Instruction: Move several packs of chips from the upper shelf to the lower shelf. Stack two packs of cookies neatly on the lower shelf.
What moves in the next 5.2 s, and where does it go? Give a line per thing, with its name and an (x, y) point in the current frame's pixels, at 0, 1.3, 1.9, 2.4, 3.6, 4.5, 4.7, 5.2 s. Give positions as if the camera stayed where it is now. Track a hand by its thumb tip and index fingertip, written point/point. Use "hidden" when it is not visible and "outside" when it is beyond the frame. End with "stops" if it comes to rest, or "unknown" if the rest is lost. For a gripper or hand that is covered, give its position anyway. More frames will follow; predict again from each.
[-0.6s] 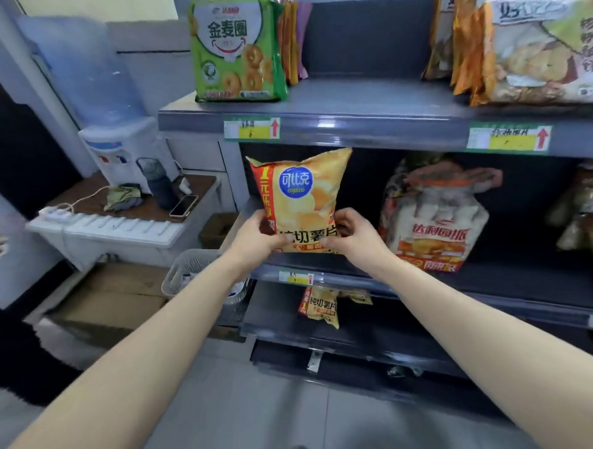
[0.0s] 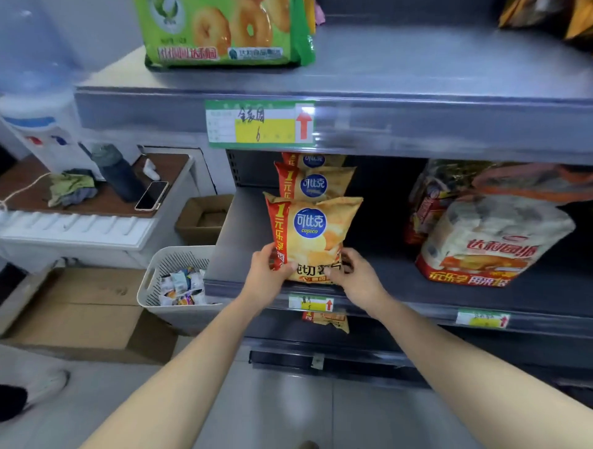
left hand: (297, 261)/(284, 245) (288, 245)/(266, 233) (545, 295)/(528, 270) outside outside outside outside outside
right hand: (322, 269)/(331, 251) (350, 269)/(370, 240) (588, 308)/(586, 266) outside outside outside outside outside

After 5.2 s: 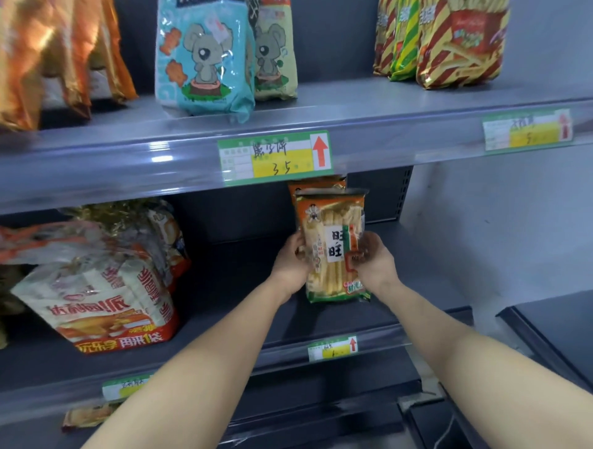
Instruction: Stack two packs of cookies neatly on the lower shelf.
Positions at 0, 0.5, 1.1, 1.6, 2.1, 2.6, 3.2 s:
orange and green Want Want rice cracker pack: (334, 246) (326, 244) (327, 250) (331, 260) (324, 233) (324, 235) (327, 248)
left hand: (320, 258)/(305, 229) (313, 249)/(293, 222) (312, 270)/(293, 243) (318, 276)/(307, 253) (312, 251)/(302, 225) (309, 244)/(302, 230) (311, 262)/(302, 250)
right hand: (355, 256)/(354, 239) (343, 249)/(350, 233) (345, 269)/(353, 245) (343, 275)/(359, 252) (343, 242)/(351, 232) (342, 248)/(350, 237) (341, 261)/(346, 246)

